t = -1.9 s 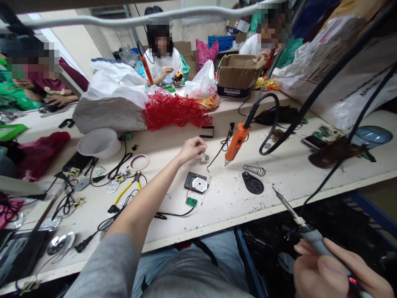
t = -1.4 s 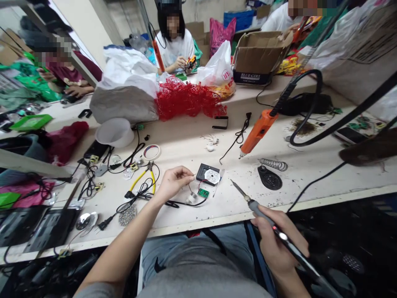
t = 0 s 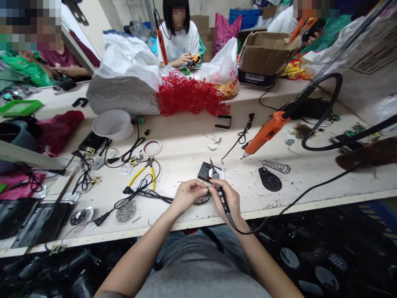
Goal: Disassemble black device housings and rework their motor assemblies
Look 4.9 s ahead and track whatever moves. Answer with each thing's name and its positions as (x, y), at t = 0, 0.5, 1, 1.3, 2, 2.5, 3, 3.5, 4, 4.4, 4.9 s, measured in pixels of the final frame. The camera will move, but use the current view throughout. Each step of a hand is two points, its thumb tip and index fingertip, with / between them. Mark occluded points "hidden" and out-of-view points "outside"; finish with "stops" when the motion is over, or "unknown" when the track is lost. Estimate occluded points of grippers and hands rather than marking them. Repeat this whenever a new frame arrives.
grey and black soldering iron: (220, 192) (247, 206) (245, 218) (244, 215) (242, 212) (246, 213) (245, 212) (241, 213) (296, 220) (298, 220) (300, 220)
left hand: (212, 191)/(206, 190) (210, 181)/(208, 184) (210, 180)/(210, 177) (210, 180)/(211, 177) (211, 181)/(212, 177) (211, 180)/(212, 177) (212, 181)/(212, 177) (211, 181)/(212, 177) (213, 180)/(212, 176) (212, 181)/(212, 181) (211, 182)/(212, 184)
right hand: (213, 186)/(209, 182) (238, 199)/(233, 185) (234, 208)/(230, 197) (232, 205)/(228, 194) (232, 202)/(228, 193) (235, 200)/(231, 193) (235, 200)/(230, 192) (232, 202)/(227, 193) (284, 201)/(282, 197) (286, 199)/(284, 195) (290, 201)/(288, 197)

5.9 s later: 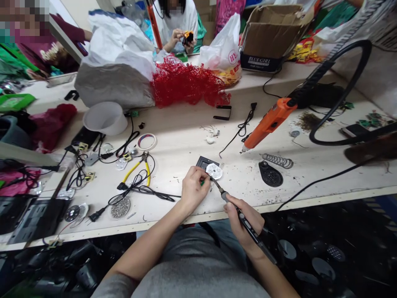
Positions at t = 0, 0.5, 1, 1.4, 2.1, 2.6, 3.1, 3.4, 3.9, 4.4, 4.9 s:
grey and black soldering iron: (240, 216) (238, 214) (238, 214) (241, 216) (242, 216) (242, 216) (245, 218) (249, 219) (241, 212) stops
right hand: (230, 204)/(225, 196) (229, 202)/(225, 194) (229, 203)/(225, 195) (230, 203)/(227, 196) (232, 204)/(227, 196) (231, 203)/(227, 196) (234, 206)/(231, 198) (237, 206)/(233, 198) (231, 200)/(228, 194) stops

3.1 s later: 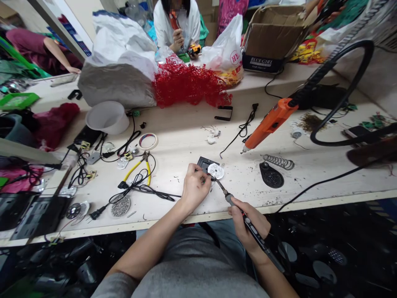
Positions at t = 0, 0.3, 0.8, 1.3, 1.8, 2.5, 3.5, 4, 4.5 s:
grey and black soldering iron: (245, 219) (249, 220) (241, 212) (241, 213) (243, 214) (241, 213) (239, 213) (243, 217) (264, 206)

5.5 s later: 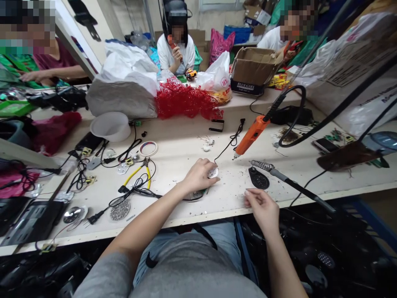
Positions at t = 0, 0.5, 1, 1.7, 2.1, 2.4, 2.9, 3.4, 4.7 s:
black rectangular device housing: (211, 172) (202, 178) (203, 176) (202, 177) (201, 177) (198, 177) (196, 178) (196, 178) (186, 187)
white round plate: (213, 172) (203, 169) (203, 174) (201, 176) (198, 176) (197, 176) (194, 177) (196, 178) (186, 186)
small round silver motor with wires: hidden (195, 197) (195, 197) (199, 197) (206, 173) (202, 171) (195, 174) (197, 175) (185, 183)
left hand: (217, 179)/(217, 170) (202, 169)/(203, 163) (201, 175)/(205, 171) (197, 177)/(200, 173) (199, 180)/(199, 173) (198, 181)/(196, 166) (200, 181)/(196, 166) (198, 187)/(196, 165) (183, 196)/(186, 178)
right hand: (245, 189)/(248, 190) (206, 170)/(207, 168) (207, 173)/(206, 170) (192, 196)/(194, 197) (211, 176)/(207, 170) (206, 172)/(201, 168) (203, 175)/(195, 174) (202, 174)/(193, 169) (214, 178)/(213, 182)

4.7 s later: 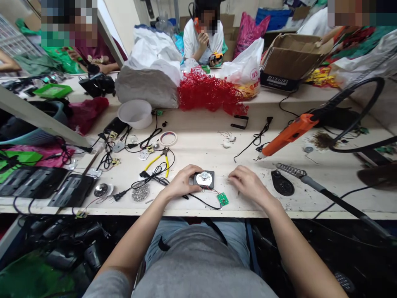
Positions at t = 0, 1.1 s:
orange electric screwdriver: (288, 135) (258, 145)
right hand: (234, 176)/(233, 180) (236, 170)/(244, 163)

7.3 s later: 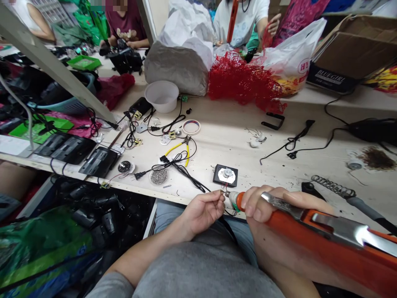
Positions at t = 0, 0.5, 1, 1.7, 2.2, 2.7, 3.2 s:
orange electric screwdriver: hidden hidden hidden (338, 203) (284, 153) (272, 153) (271, 151)
left hand: (222, 194)/(220, 193) (226, 193)/(220, 196) (227, 195)/(221, 198) (248, 217)/(242, 215) (221, 173)/(221, 174) (224, 177)/(219, 179) (223, 177)/(220, 178)

